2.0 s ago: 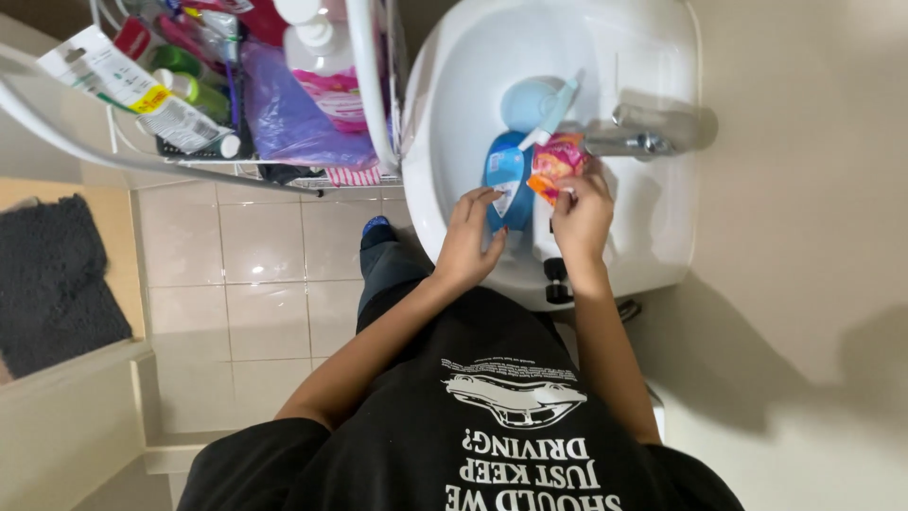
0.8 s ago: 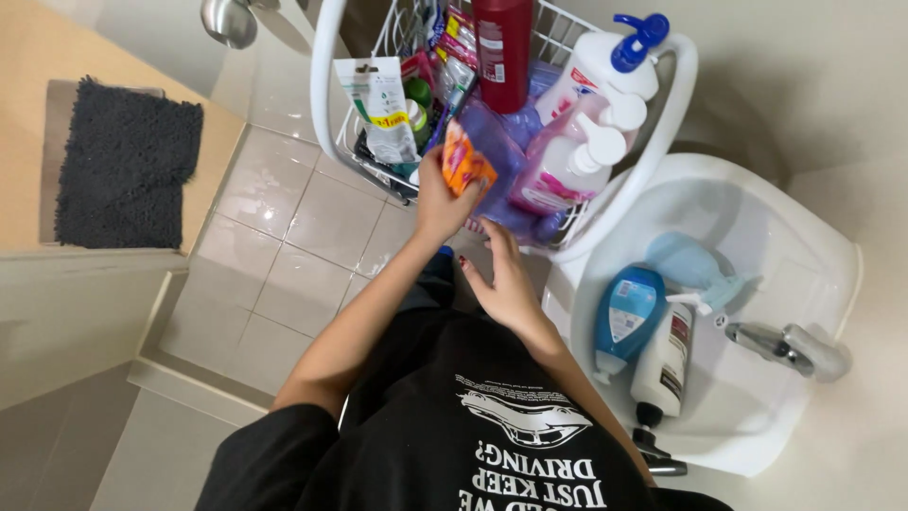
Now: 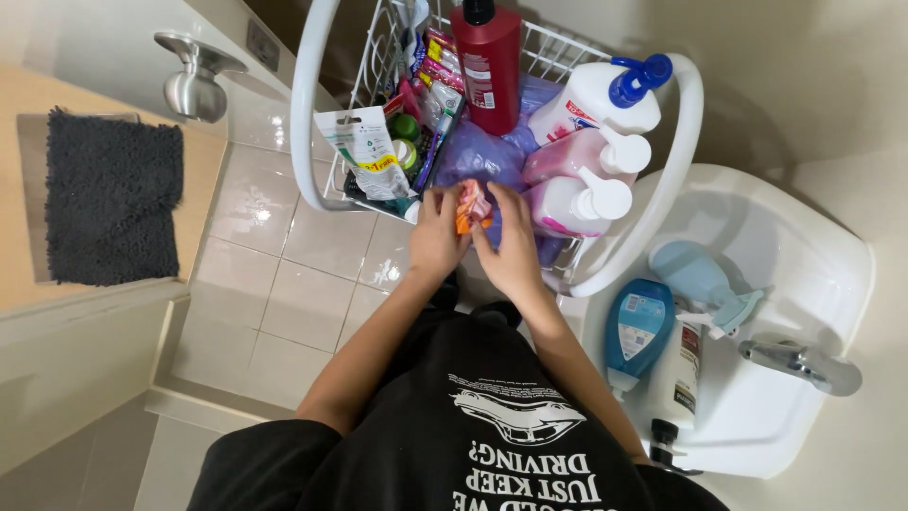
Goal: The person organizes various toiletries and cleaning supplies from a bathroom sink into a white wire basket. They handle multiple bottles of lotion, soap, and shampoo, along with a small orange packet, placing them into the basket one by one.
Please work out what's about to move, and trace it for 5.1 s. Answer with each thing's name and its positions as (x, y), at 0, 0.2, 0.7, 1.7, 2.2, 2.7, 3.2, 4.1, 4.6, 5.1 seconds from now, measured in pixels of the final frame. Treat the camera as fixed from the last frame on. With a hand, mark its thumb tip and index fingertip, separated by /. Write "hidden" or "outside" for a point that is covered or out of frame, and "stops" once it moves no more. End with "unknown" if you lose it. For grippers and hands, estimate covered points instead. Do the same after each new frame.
orange and pink packet: (472, 207) (454, 213) (461, 205) (461, 205) (461, 205) (507, 158) (449, 182) (446, 196) stops
red shampoo bottle with black pump: (488, 68) (488, 68) (493, 52) (477, 60) (508, 86) (512, 77) (505, 85) (506, 86) (490, 93) (500, 97)
left hand: (471, 225)/(453, 184) (466, 224)/(448, 186) (458, 239)/(433, 194) (486, 103)/(440, 60) (500, 151)/(512, 83) (510, 181)/(475, 114) (461, 193)/(441, 163) (446, 212)/(430, 181) (446, 211)/(424, 162) (433, 203)/(425, 183)
right hand: (476, 225)/(494, 183) (457, 174)/(488, 121) (462, 64)/(524, 34) (472, 91)/(522, 57) (470, 99)/(518, 24) (485, 65)/(558, 26) (478, 77)/(550, 32) (481, 87)/(552, 57) (468, 113)/(527, 59) (480, 91)/(535, 48)

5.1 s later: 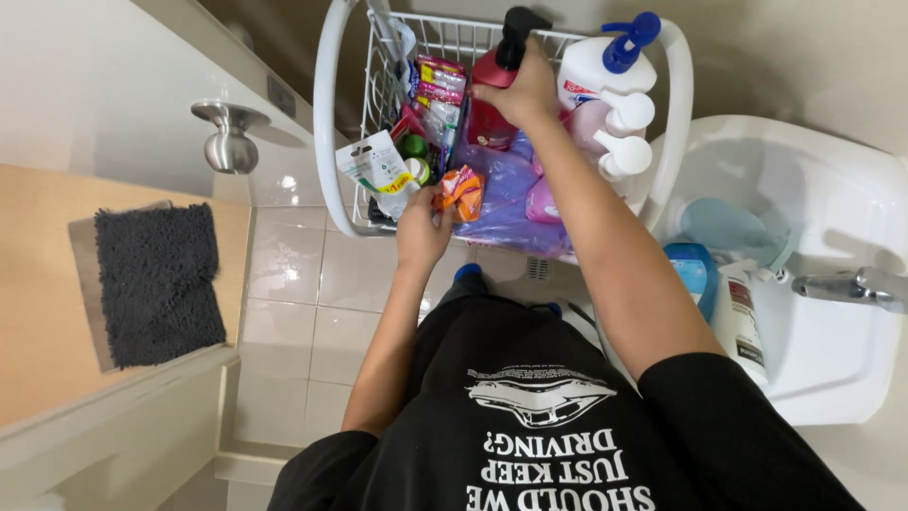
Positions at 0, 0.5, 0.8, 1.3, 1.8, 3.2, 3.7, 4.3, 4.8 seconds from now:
red shampoo bottle with black pump: (492, 99) (489, 89) (489, 85) (496, 72) stops
white conditioner bottle with black pump: (739, 324) (739, 324) (739, 324) (739, 324) (786, 337) (828, 425) (768, 434) (547, 285) (488, 107)
left hand: (451, 207)/(439, 191) (449, 208)/(437, 189) (455, 204)/(428, 171) (465, 202)/(422, 145) (546, 268)/(552, 262) (800, 439)/(810, 365) (759, 442)/(761, 352) (504, 251)/(504, 203) (464, 221)/(453, 192)
right hand: (473, 95)/(515, 45) (475, 64)/(535, 8) (464, 75)/(538, 22) (534, 316)/(529, 273) (730, 394)/(754, 375) (858, 440)/(879, 438) (760, 438)/(799, 362) (527, 318)/(531, 267) (462, 140)/(493, 90)

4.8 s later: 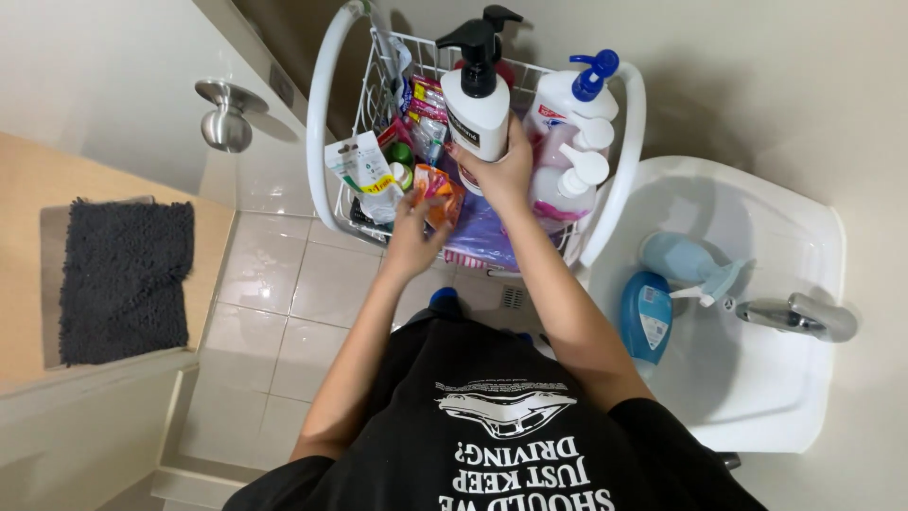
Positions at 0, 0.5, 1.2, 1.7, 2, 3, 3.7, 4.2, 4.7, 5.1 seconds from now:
white conditioner bottle with black pump: (478, 121) (465, 145) (468, 144) (468, 152) stops
blue soap bottle with white pump: (645, 317) (645, 317) (645, 317) (645, 317) (645, 317) (674, 323) (694, 377) (651, 394) (552, 338) (499, 301)
left hand: (447, 227)/(440, 199) (454, 241)/(433, 205) (447, 238)/(436, 205) (465, 244)/(452, 209) (504, 269)/(495, 228) (618, 367)/(630, 334) (672, 429)/(696, 359) (646, 432)/(652, 360) (578, 371)/(536, 307) (527, 316)/(482, 267)
right hand: (453, 148)/(484, 107) (454, 174)/(474, 137) (463, 174)/(495, 144) (482, 290)/(502, 243) (580, 339)/(578, 318) (666, 366)/(697, 351) (729, 392)/(733, 378) (699, 421)/(692, 391) (556, 334)/(579, 300) (502, 289)/(519, 237)

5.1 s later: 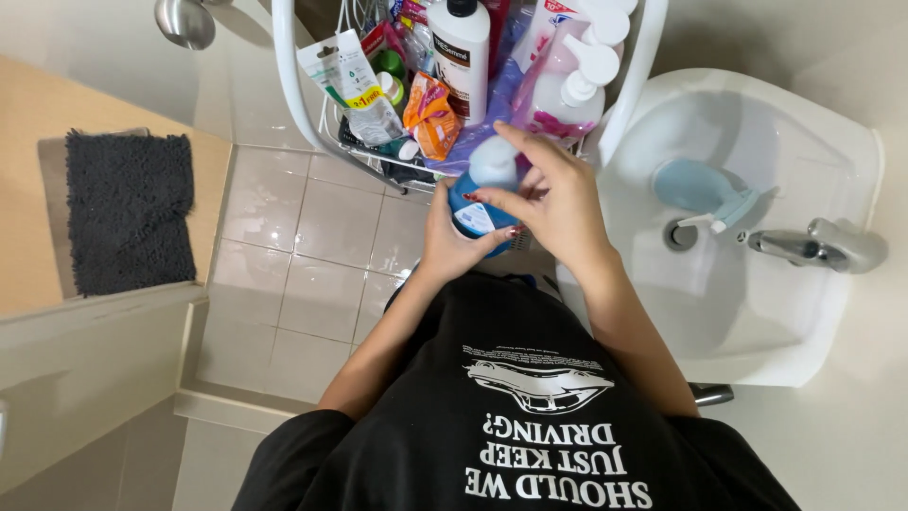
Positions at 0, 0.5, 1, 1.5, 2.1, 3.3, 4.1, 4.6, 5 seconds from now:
orange and pink packet: (431, 116) (431, 116) (431, 116) (431, 116) (434, 126) (377, 183) (371, 185) (375, 179) (391, 183)
blue soap bottle with white pump: (482, 213) (455, 197) (460, 187) (477, 178) (493, 129) (472, 117) (442, 111) (450, 113) (450, 109)
left hand: (513, 231)/(467, 179) (477, 227)/(442, 168) (492, 211)/(440, 169) (488, 217)/(432, 138) (429, 139)/(418, 131) (380, 183)/(361, 182) (373, 186)/(354, 185) (378, 181)/(359, 178) (394, 185)/(376, 179)
right hand: (479, 190)/(499, 130) (462, 159)/(453, 132) (471, 146)/(475, 117) (472, 187)/(490, 141) (482, 134)/(514, 89) (460, 130)/(497, 82) (438, 115)/(460, 72) (445, 120)/(473, 72) (451, 133)/(486, 84)

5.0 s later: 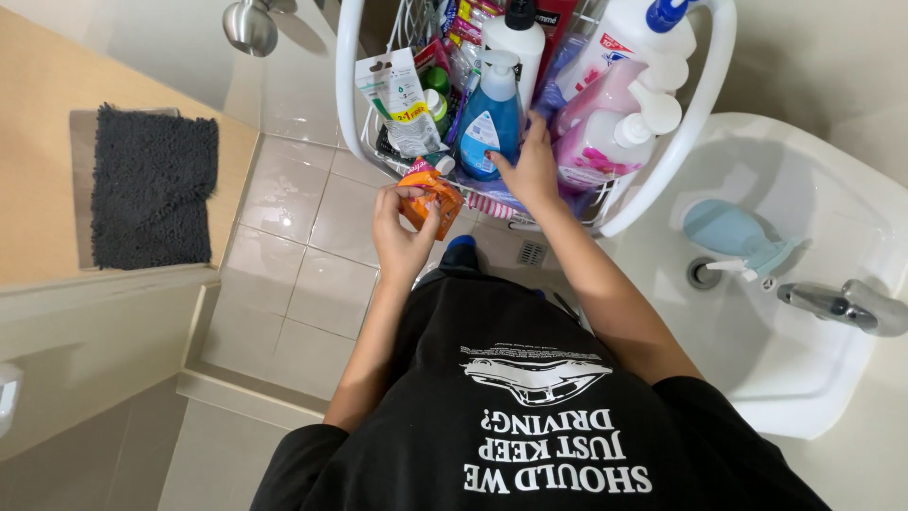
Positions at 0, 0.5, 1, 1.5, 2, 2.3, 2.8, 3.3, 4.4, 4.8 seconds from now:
orange and pink packet: (430, 200) (508, 173) (550, 147) (537, 158) stops
light blue spray bottle: (728, 231) (728, 231) (728, 231) (728, 231) (728, 231) (735, 226) (708, 270) outside (896, 238) outside
left hand: (434, 204)/(417, 196) (499, 193)/(497, 164) (547, 182)/(555, 144) (530, 196)/(544, 160) (546, 224)/(553, 187) (563, 243)/(572, 213) (621, 293)/(642, 274) (636, 315)/(622, 263) (626, 312)/(622, 260) (626, 312)/(621, 261)
right hand: (490, 154)/(530, 110) (528, 219)/(557, 184) (556, 257)/(576, 223) (568, 272)/(579, 244) (710, 268)/(759, 283) (745, 253)/(746, 253) (776, 273)/(771, 266) outside outside (875, 321)/outside

